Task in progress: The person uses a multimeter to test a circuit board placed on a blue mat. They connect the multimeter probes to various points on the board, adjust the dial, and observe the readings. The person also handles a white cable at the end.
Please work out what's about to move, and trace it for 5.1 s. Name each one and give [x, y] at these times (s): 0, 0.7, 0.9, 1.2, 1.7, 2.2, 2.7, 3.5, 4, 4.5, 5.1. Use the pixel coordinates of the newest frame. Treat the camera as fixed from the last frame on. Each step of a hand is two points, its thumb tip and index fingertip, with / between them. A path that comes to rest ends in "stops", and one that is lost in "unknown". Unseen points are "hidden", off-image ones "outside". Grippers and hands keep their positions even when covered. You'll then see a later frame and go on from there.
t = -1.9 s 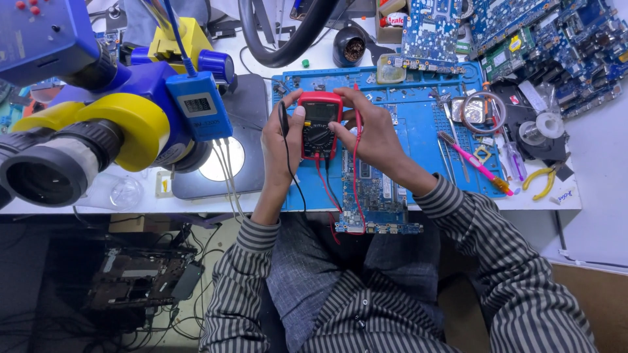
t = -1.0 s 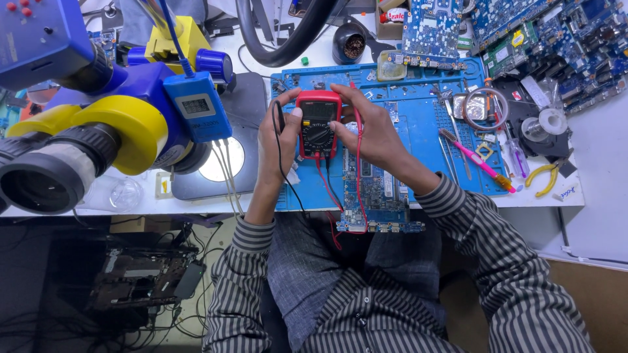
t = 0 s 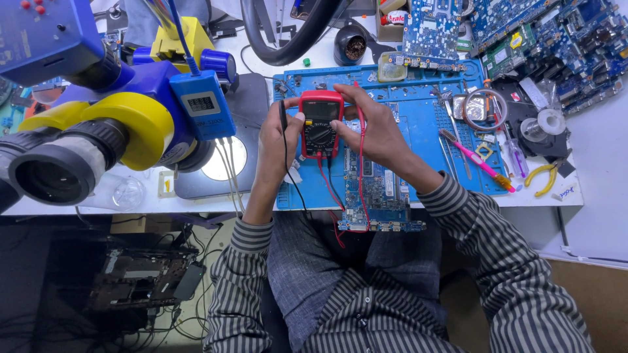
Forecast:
red test probe with lead: [359, 104] [359, 105] [359, 105] [359, 105] [358, 104] [369, 104] [384, 213] [362, 236] [364, 235] [408, 187] [351, 115]
black test probe with lead: [283, 115] [283, 118] [284, 118] [284, 119] [283, 118] [278, 116] [300, 189] [303, 216] [302, 215] [276, 186] [312, 149]
left hand: [299, 111]/[301, 97] [300, 113]/[303, 103] [300, 114]/[304, 103] [300, 113]/[303, 103] [299, 113]/[302, 104] [292, 114]/[297, 106] [317, 172]/[328, 152] [304, 216]/[316, 190] [305, 214]/[321, 194] [286, 170]/[299, 165] [317, 141]/[322, 131]
right hand: [334, 126]/[333, 85] [334, 126]/[333, 88] [335, 126]/[333, 87] [334, 126]/[333, 87] [334, 126]/[332, 87] [342, 113]/[341, 82] [375, 211]/[361, 180] [355, 227]/[345, 214] [358, 226]/[347, 213] [399, 172]/[372, 162] [343, 96]/[326, 93]

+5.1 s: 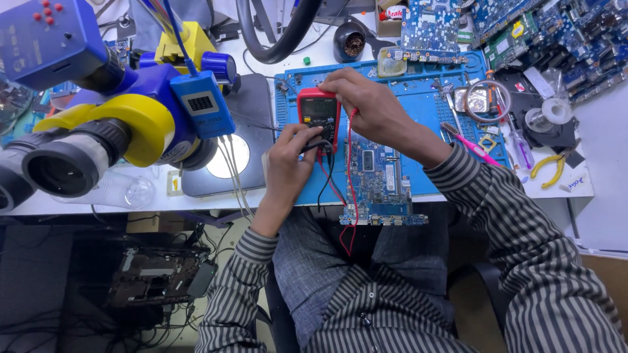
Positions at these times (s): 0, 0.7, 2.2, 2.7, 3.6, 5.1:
red test probe with lead: [348, 110] [348, 111] [347, 174] [377, 129] [358, 121] [352, 170]
black test probe with lead: [312, 145] [315, 151] [281, 175] [295, 141] [313, 148] [275, 171]
left hand: [317, 137]/[321, 128] [312, 139]/[322, 132] [256, 161]/[295, 158] [303, 130]/[309, 140] [310, 135]/[324, 130] [265, 142]/[296, 150]
right hand: [340, 92]/[323, 89] [336, 89]/[319, 90] [342, 174]/[327, 171] [365, 105]/[353, 121] [351, 97]/[330, 88] [346, 172]/[330, 161]

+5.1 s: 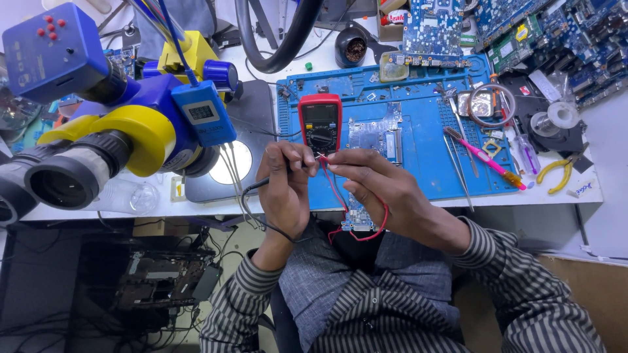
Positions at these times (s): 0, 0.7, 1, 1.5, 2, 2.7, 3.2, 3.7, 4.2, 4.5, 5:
red test probe with lead: [353, 177] [364, 192] [369, 200] [372, 201] [364, 204] [380, 194] [420, 124] [360, 103] [357, 102] [359, 98] [359, 98]
black test probe with lead: [277, 177] [281, 195] [274, 201] [279, 200] [282, 201] [280, 193] [302, 177] [312, 177] [311, 173] [314, 173] [317, 169]
left hand: [267, 148]/[297, 157] [278, 164]/[310, 179] [268, 167]/[302, 182] [276, 167]/[309, 183] [279, 169]/[309, 185] [292, 159]/[302, 163] [315, 148]/[308, 158] [325, 147]/[312, 137] [328, 144]/[317, 134] [328, 141]/[317, 133] [329, 139]/[315, 141]
right hand: [347, 180]/[331, 168] [351, 190]/[341, 185] [353, 200]/[344, 197] [358, 205]/[347, 201] [358, 202]/[341, 201] [366, 192]/[358, 185] [414, 122]/[398, 134] [345, 98]/[340, 84] [342, 96]/[333, 89] stops

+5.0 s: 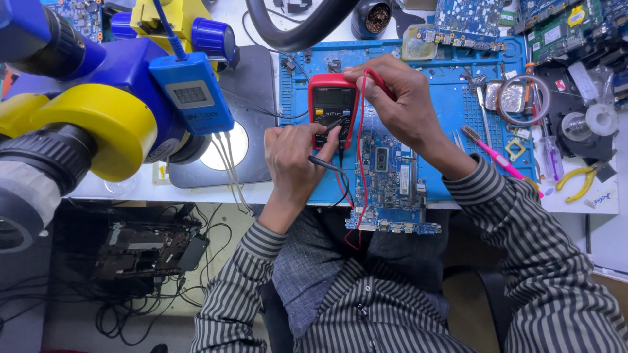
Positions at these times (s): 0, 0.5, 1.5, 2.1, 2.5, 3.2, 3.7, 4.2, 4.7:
red test probe with lead: [381, 84] [381, 85] [402, 87] [371, 198] [379, 216] [430, 172] [385, 132] stops
black test probe with lead: [322, 163] [322, 162] [304, 178] [294, 193] [304, 213] [273, 173] [327, 158] stops
left hand: [338, 129]/[322, 130] [338, 131]/[322, 133] [313, 154]/[313, 150] [272, 173]/[306, 172] [292, 182]/[324, 185] [279, 134]/[297, 136] [334, 132]/[333, 126] [327, 131]/[334, 128] [332, 133]/[332, 126]
right hand: [361, 78]/[347, 71] [361, 79]/[347, 71] [380, 74]/[369, 100] [358, 196]/[346, 183] [363, 211]/[354, 197] [425, 154]/[391, 138] [382, 104]/[347, 81] stops

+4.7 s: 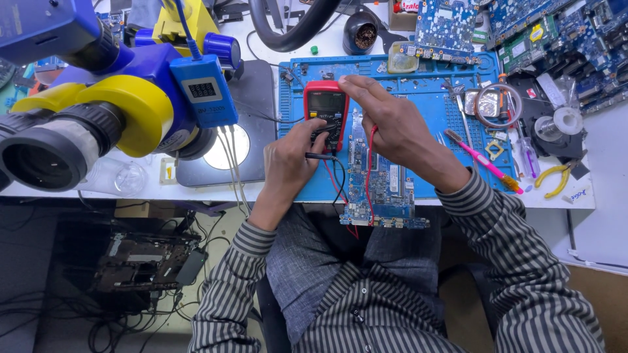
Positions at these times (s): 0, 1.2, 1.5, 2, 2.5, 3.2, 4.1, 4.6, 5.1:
red test probe with lead: [374, 130] [373, 130] [372, 132] [372, 131] [372, 129] [372, 129] [371, 130] [372, 132] [380, 145]
black test probe with lead: [318, 156] [321, 155] [325, 157] [323, 156] [329, 172] [326, 181] [319, 152] [321, 155] [326, 221]
left hand: [327, 133]/[326, 125] [328, 133]/[320, 130] [330, 134]/[316, 131] [328, 133]/[316, 134] [337, 148]/[323, 156] [329, 153]/[323, 146] [326, 132]/[322, 131] [329, 134]/[323, 130] [340, 201]/[343, 187]
right hand: [372, 106]/[340, 85] [367, 106]/[340, 87] [366, 107]/[340, 86] [366, 107]/[339, 88] [365, 108]/[339, 87] [365, 106]/[338, 87] [362, 107]/[337, 89] [363, 108]/[339, 89] [386, 131]/[360, 132]

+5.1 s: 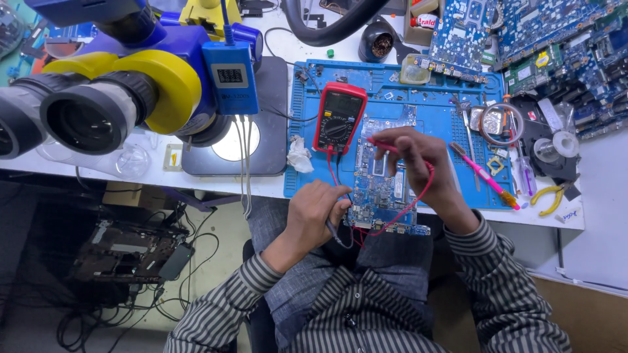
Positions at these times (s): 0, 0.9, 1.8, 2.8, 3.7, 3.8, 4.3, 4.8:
red test probe with lead: [394, 150] [377, 149] [383, 245] [379, 243] [401, 253] [397, 253] [387, 289] [368, 348]
black test probe with lead: [333, 222] [311, 212] [316, 221] [317, 222] [342, 235] [353, 247] [373, 317] outside
left hand: [348, 202]/[352, 189] [330, 191]/[337, 184] [338, 206]/[333, 199] [336, 203]/[334, 202] [340, 233]/[337, 211] [345, 249]/[351, 231] [372, 322]/[375, 300] outside/[366, 349]
right hand: [403, 137]/[375, 136] [373, 151]/[362, 136] [363, 228]/[355, 211] [364, 230]/[357, 218] [376, 235]/[371, 222] [372, 239]/[366, 222] [367, 283]/[348, 264] outside/[337, 342]

